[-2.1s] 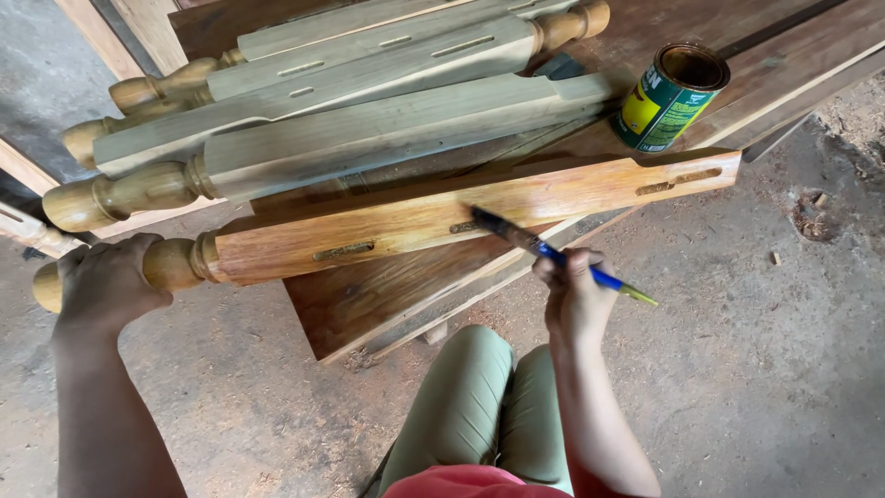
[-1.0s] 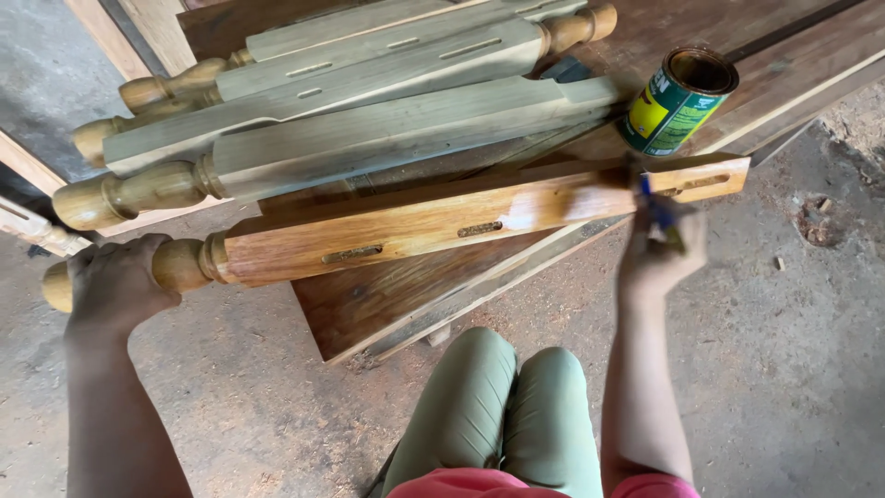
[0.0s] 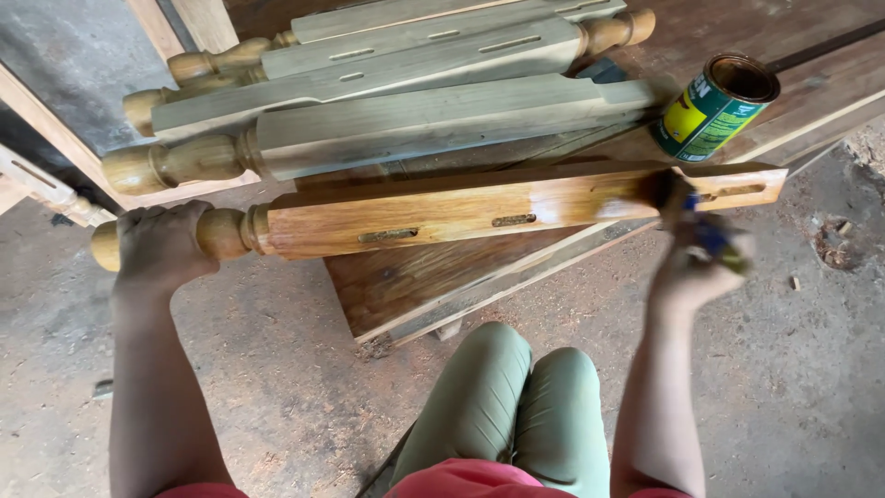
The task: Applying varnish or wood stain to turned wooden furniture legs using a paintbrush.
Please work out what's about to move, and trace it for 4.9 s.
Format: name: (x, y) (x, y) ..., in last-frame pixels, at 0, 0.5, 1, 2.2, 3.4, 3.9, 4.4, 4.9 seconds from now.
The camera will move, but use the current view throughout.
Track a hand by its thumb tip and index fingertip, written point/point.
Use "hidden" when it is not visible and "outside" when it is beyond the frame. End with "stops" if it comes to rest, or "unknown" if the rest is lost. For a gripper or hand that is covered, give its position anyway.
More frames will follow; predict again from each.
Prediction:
turned wooden furniture leg: (440, 216) (448, 214) (444, 202) (441, 198) (441, 200) (442, 203) (434, 205) (438, 208)
blue-handled paintbrush: (702, 225) (426, 267) (631, 265) (713, 235) (635, 236) (527, 216) (489, 200) (468, 225)
right hand: (694, 208)/(698, 223) (417, 265)/(427, 273) (627, 258)/(633, 262) (713, 223)/(718, 225) (636, 224)/(631, 239) (522, 209)/(517, 207) (477, 203)/(482, 199) (464, 222)/(462, 225)

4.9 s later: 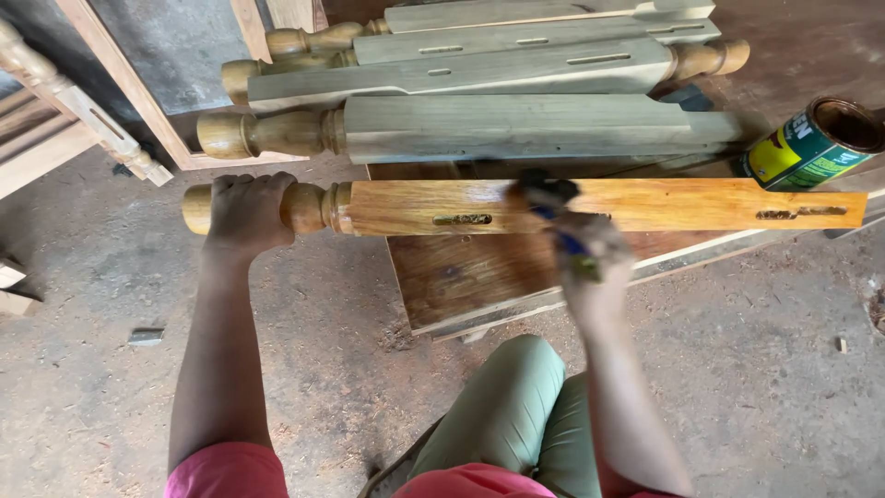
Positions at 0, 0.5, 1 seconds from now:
blue-handled paintbrush: (561, 225) (623, 231) (490, 293)
right hand: (557, 222)/(556, 225) (619, 227)/(622, 225) (489, 294)/(486, 287)

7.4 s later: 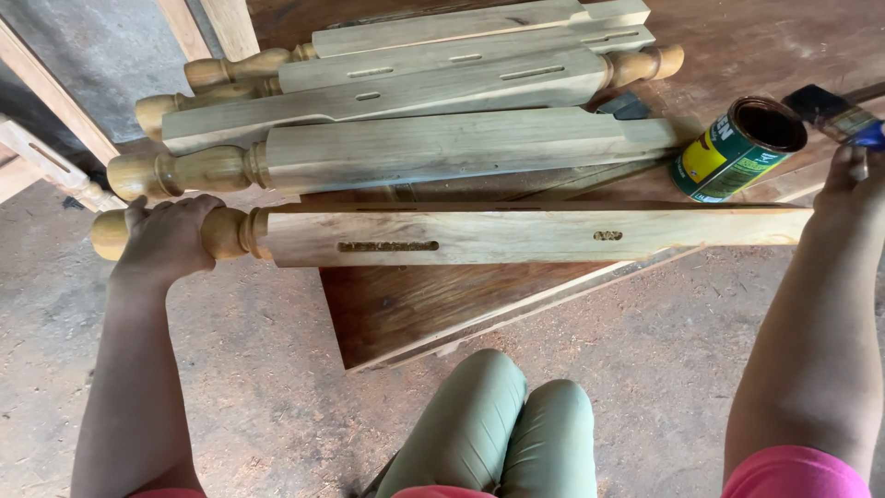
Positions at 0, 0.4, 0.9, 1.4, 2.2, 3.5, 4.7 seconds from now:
turned wooden furniture leg: (477, 235) (475, 235) (455, 239) (462, 239) (458, 237) (439, 240) (435, 238)
blue-handled paintbrush: (857, 127) (869, 178) (694, 276) (619, 268) (513, 307) (794, 263) outside
right hand: outside/(884, 138) outside/(881, 185) (723, 278)/(715, 275) (623, 272)/(633, 264) (494, 309)/(511, 307) (804, 257)/(813, 259) outside

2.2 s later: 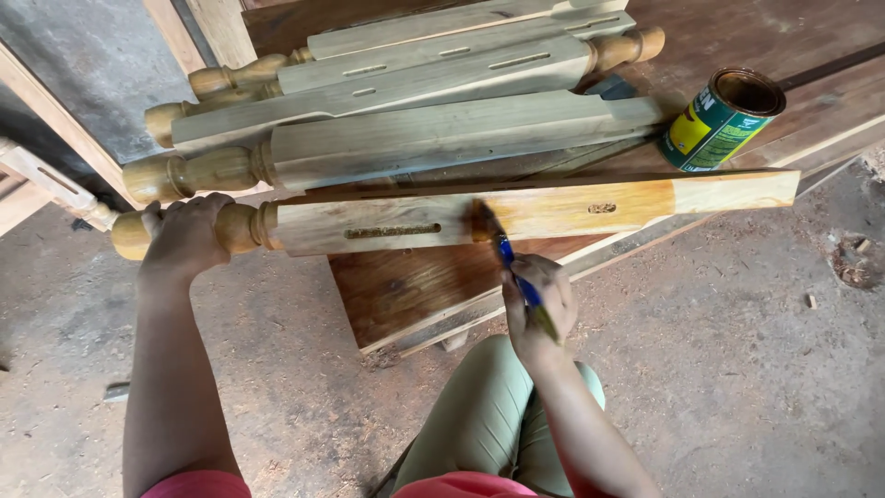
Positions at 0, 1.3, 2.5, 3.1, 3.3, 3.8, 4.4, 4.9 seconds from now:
turned wooden furniture leg: (459, 219) (442, 224) (438, 223) (438, 220) (442, 218) (442, 218) (439, 217) (454, 214)
blue-handled paintbrush: (514, 268) (782, 217) outside outside (771, 217) (635, 250) (864, 241) (486, 250)
right hand: (497, 272)/(513, 268) (791, 211)/(800, 212) outside outside (771, 207)/(763, 213) (626, 254)/(636, 244) (863, 236)/(870, 233) (485, 261)/(486, 251)

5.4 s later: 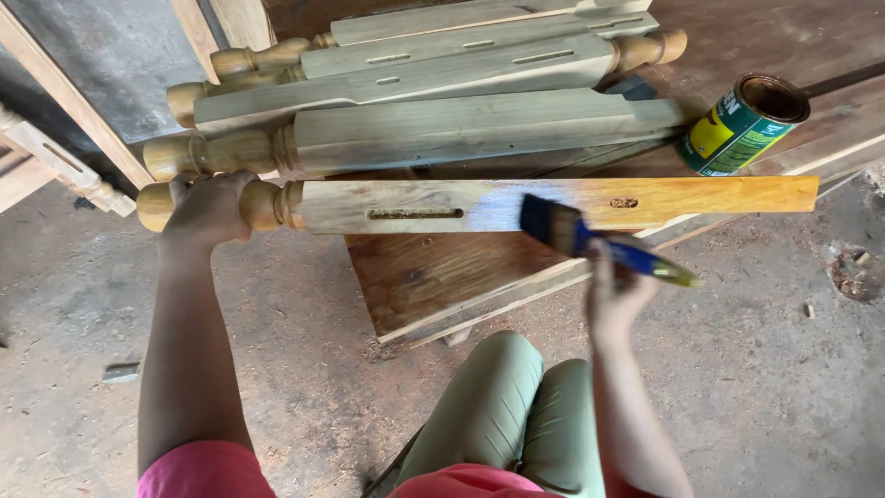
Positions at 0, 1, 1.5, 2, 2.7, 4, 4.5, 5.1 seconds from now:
blue-handled paintbrush: (602, 242) (422, 249) (490, 220) (462, 219) (374, 205) (406, 245) (521, 232) (312, 264)
left hand: (240, 237)/(252, 180) (241, 230)/(254, 181) (243, 232)/(251, 179) (241, 227)/(251, 181) (240, 217)/(251, 183) (241, 226)/(250, 184) (240, 222)/(250, 181) (243, 216)/(250, 184)
right hand: (598, 246)/(605, 242) (406, 249)/(423, 243) (486, 221)/(493, 219) (458, 214)/(455, 208) (365, 205)/(372, 203) (402, 248)/(419, 237) (511, 236)/(521, 223) (312, 269)/(303, 261)

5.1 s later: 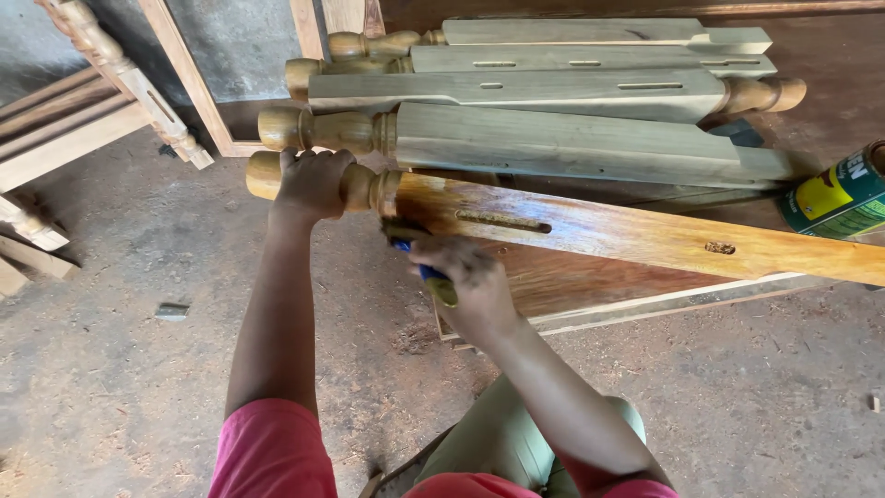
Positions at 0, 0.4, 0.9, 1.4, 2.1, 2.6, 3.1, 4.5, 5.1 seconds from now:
blue-handled paintbrush: (418, 259) (491, 197) (509, 194) (575, 203) (482, 278) (479, 277) (640, 280) (542, 225) (786, 279)
right hand: (413, 263)/(413, 255) (481, 193)/(482, 197) (501, 190)/(498, 193) (570, 204)/(579, 201) (477, 290)/(473, 281) (467, 288)/(474, 279) (636, 277)/(645, 273) (539, 224)/(536, 226) (783, 272)/(806, 273)

